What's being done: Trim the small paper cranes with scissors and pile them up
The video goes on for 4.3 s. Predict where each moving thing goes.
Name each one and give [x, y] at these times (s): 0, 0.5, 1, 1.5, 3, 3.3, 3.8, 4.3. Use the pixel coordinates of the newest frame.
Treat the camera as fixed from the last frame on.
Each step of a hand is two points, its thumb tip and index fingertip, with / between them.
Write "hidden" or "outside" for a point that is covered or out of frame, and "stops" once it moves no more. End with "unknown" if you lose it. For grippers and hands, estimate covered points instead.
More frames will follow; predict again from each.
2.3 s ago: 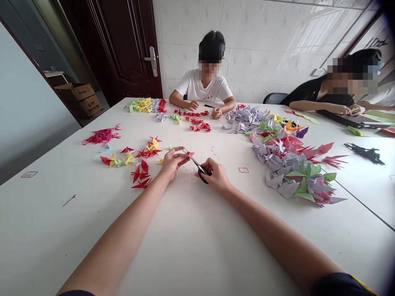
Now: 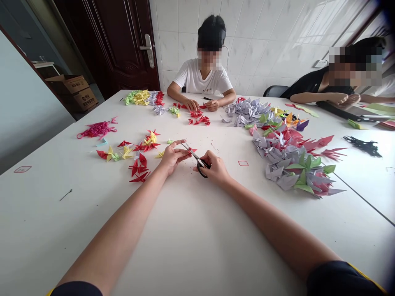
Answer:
small red paper crane: [192, 151] [192, 151] [189, 149] [178, 144] stops
left hand: [190, 152]/[185, 141] [190, 152]/[186, 141] [187, 150]/[183, 140] [179, 145]/[175, 141] stops

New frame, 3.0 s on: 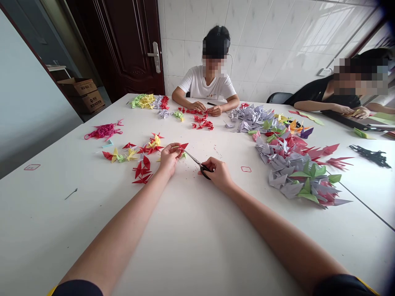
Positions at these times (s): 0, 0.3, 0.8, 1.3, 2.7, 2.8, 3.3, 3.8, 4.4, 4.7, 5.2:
black-handled scissors: [201, 165] [201, 165] [201, 165] [200, 165] [201, 165] [201, 165] [201, 165] [201, 164] [202, 161] [205, 158] [201, 163]
right hand: [203, 172]/[204, 168] [203, 172]/[204, 168] [199, 173]/[203, 168] [198, 172]/[204, 169] [198, 172]/[204, 169] [198, 172]/[204, 169] [199, 171]/[204, 168] [202, 171]/[205, 167] [206, 169]/[207, 166] [202, 166]/[209, 162] [204, 170]/[205, 167]

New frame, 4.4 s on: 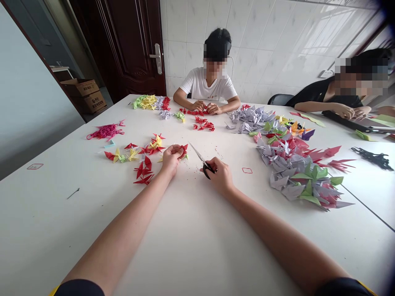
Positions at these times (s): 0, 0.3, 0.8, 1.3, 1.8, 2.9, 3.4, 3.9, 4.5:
black-handled scissors: [204, 162] [206, 158] [202, 164] [202, 164] [204, 162] [203, 164] [199, 170] [214, 154] [209, 157]
small red paper crane: [184, 150] [184, 148] [184, 148] [184, 148] [183, 147] [181, 150] [172, 154] [177, 153] [142, 163]
left hand: [185, 149]/[180, 148] [184, 149]/[180, 147] [183, 152]/[181, 146] [184, 151]/[181, 145] [184, 149]/[181, 145] [181, 150]/[179, 145] [177, 143]/[176, 144] [176, 146]/[176, 145] [170, 152]/[169, 143]
right hand: [207, 170]/[208, 167] [204, 167]/[210, 163] [205, 171]/[207, 168] [207, 172]/[205, 168] [205, 169]/[208, 166] [207, 171]/[206, 167] [201, 177]/[202, 171] [210, 160]/[217, 158] [208, 164]/[212, 162]

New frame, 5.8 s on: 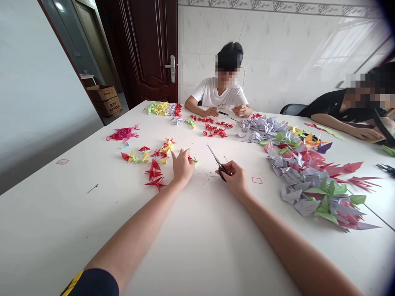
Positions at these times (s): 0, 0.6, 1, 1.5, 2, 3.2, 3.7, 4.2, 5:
small red paper crane: [190, 160] [195, 162] [190, 155] [212, 170] [194, 152] [192, 156] [192, 155] [194, 155] [196, 155]
left hand: [189, 160]/[192, 151] [191, 165]/[197, 157] [191, 158]/[195, 153] [208, 171]/[215, 173] [196, 153]/[198, 152] [194, 155]/[195, 155] [192, 157]/[195, 152] [191, 156]/[192, 149] [194, 156]/[198, 152]
right hand: [217, 171]/[222, 169] [216, 172]/[221, 171] [214, 174]/[221, 174] [219, 168]/[225, 169] [217, 169]/[224, 170] [216, 174]/[217, 169] stops

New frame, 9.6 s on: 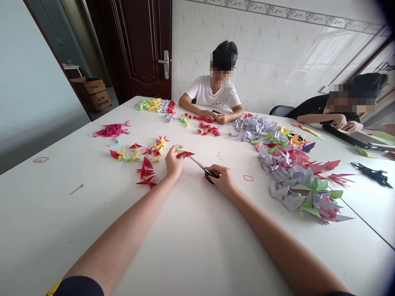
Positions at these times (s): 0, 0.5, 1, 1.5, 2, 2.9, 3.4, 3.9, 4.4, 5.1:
small red paper crane: [188, 155] [190, 154] [191, 153] [192, 154] [193, 155] [195, 156] [195, 157] [197, 157] stops
left hand: [187, 154]/[184, 148] [188, 153]/[184, 147] [189, 155]/[185, 147] [190, 156]/[187, 148] [192, 156]/[187, 147] [194, 158]/[189, 148] [196, 158]/[190, 148] [197, 159]/[191, 148] stops

